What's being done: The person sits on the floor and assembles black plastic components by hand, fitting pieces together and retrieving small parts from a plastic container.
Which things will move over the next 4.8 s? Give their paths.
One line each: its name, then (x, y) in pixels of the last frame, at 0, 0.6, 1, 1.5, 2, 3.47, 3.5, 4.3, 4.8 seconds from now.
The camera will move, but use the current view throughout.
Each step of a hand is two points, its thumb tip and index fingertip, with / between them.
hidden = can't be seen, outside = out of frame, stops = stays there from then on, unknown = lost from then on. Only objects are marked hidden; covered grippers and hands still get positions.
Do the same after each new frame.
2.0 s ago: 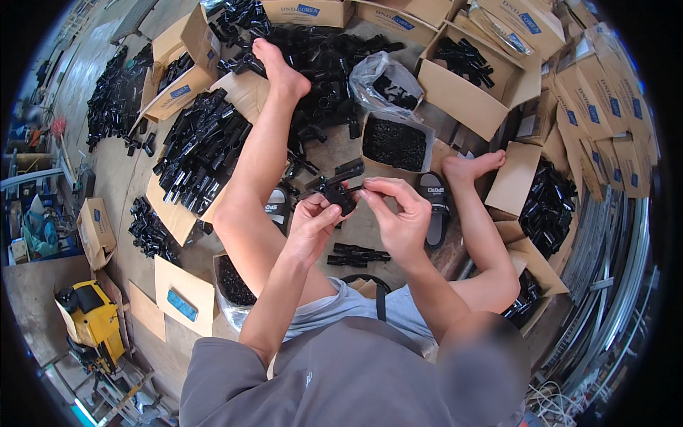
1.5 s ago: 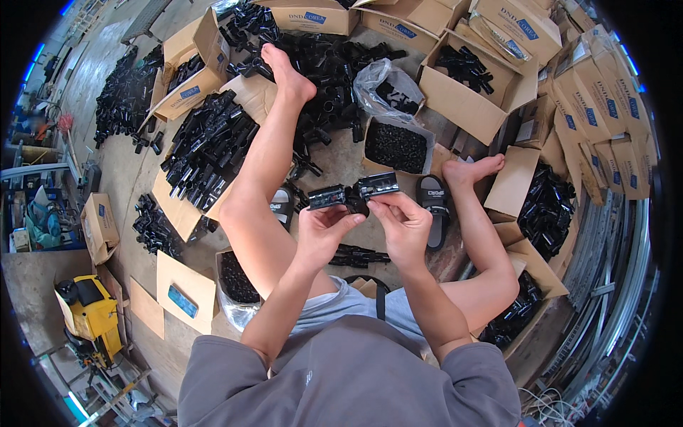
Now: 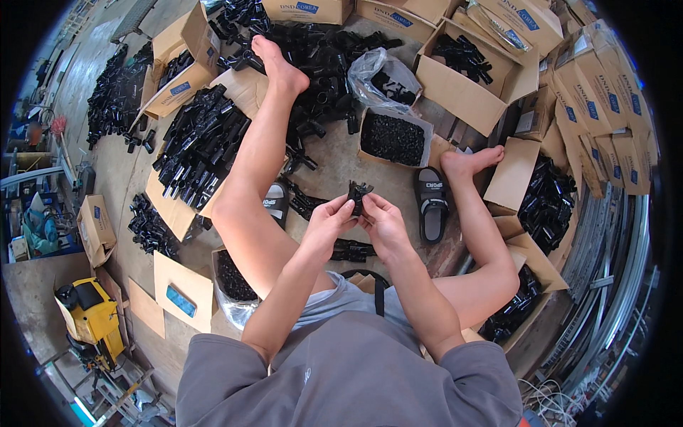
black plastic pipe joint: (357, 197) (343, 188) (335, 192) (338, 188) (346, 193) (352, 193) stops
left hand: (352, 202)/(358, 195) (338, 190)/(347, 188) (330, 199)/(339, 195) (336, 199)/(338, 187) (349, 209)/(340, 193) (354, 208)/(343, 190) (353, 207)/(342, 190) (353, 209)/(343, 194) (352, 213)/(341, 198)
right hand: (365, 197)/(360, 193) (392, 146)/(393, 143) (388, 150)/(396, 149) (372, 177)/(370, 168) (360, 199)/(360, 194) stops

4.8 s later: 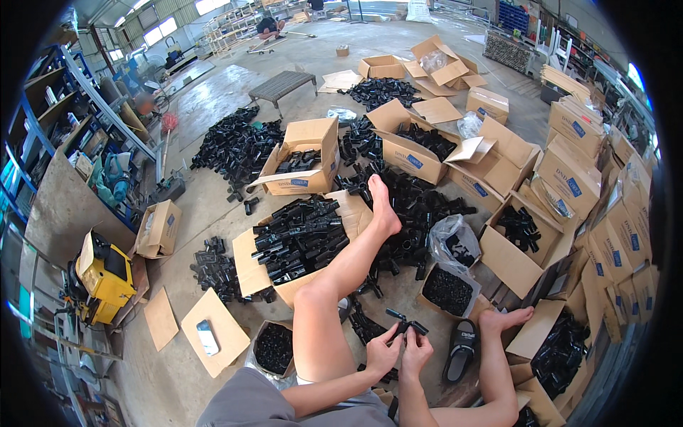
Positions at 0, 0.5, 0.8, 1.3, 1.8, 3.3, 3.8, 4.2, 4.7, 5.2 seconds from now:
black plastic pipe joint: (406, 325) (406, 326) (409, 324) (402, 323) (371, 298) hidden hidden hidden hidden hidden
black plastic branched pipe joint: hidden hidden hidden hidden hidden (401, 329) (407, 334) stops
left hand: (401, 335)/(397, 322) (401, 337)/(397, 324) (401, 335)/(399, 322) (398, 318)/(402, 312) (378, 306)/(381, 294) (404, 338)/(404, 326) (412, 346)/(414, 330) (411, 346)/(415, 339) (411, 345)/(414, 339) (405, 338)/(409, 333)
right hand: (410, 330)/(411, 327) (412, 332)/(410, 330) (413, 330)/(417, 326) (410, 333)/(413, 328) (392, 373)/(393, 366) (405, 348)/(412, 325) (421, 344)/(427, 329) (418, 344)/(423, 331) (423, 341)/(422, 328) (406, 348)/(420, 325)

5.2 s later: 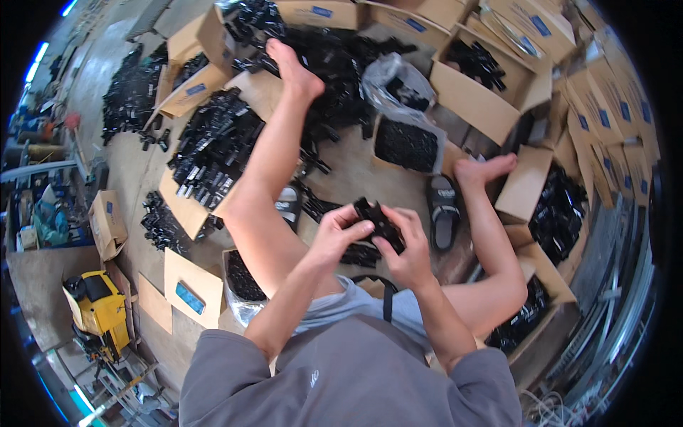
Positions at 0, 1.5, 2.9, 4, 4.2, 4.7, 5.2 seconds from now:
black plastic branched pipe joint: (378, 223) (366, 207) (356, 202) (372, 211) (369, 210) (375, 214) (369, 216)
left hand: (372, 227)/(376, 218) (369, 209)/(366, 208) (353, 203)/(353, 187) (380, 224)/(377, 209) (378, 222)/(373, 204) (368, 221)/(367, 207) (362, 210)/(371, 204)
right hand: (378, 240)/(387, 206) (391, 198)/(389, 180) (373, 193)/(376, 188) (388, 218)/(388, 216) (383, 218)/(383, 214) (377, 217)/(374, 219) (377, 206)/(376, 207)

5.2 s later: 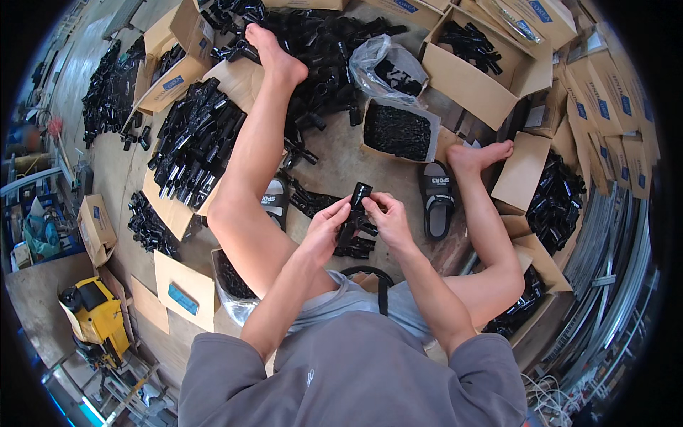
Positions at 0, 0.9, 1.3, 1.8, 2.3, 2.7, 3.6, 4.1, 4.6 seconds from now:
black plastic branched pipe joint: (355, 210) (350, 209) (343, 199) (350, 199) stops
left hand: (347, 205)/(356, 196) (342, 203)/(347, 193) (339, 195)/(340, 182) (345, 200)/(342, 183) (345, 198)/(340, 182) (346, 199)/(341, 183) (350, 200)/(346, 183) stops
right hand: (363, 199)/(362, 199) (398, 136)/(400, 132) (367, 175)/(369, 169) (360, 194)/(358, 191) (359, 192)/(359, 191) (360, 193)/(362, 191) stops

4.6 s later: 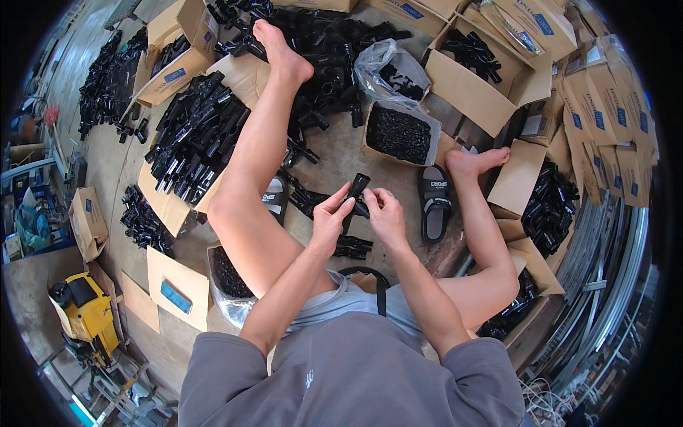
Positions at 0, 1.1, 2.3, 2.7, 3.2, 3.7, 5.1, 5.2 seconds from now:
black plastic branched pipe joint: (356, 197) (370, 208) (343, 191) (345, 194) (343, 200) (344, 188) (338, 175) (337, 175)
left hand: (353, 200)/(349, 183) (365, 229)/(373, 228) (327, 211)/(327, 194) (333, 214)/(326, 182) (335, 216)/(330, 187) (339, 205)/(337, 195) (338, 193)/(344, 183) (338, 194)/(344, 183)
right hand: (366, 192)/(366, 195) (381, 199)/(386, 209) (383, 137)/(383, 135) (347, 196)/(346, 192) (344, 207)/(342, 204) (394, 177)/(394, 174) (352, 184)/(352, 180) (350, 185)/(351, 181)

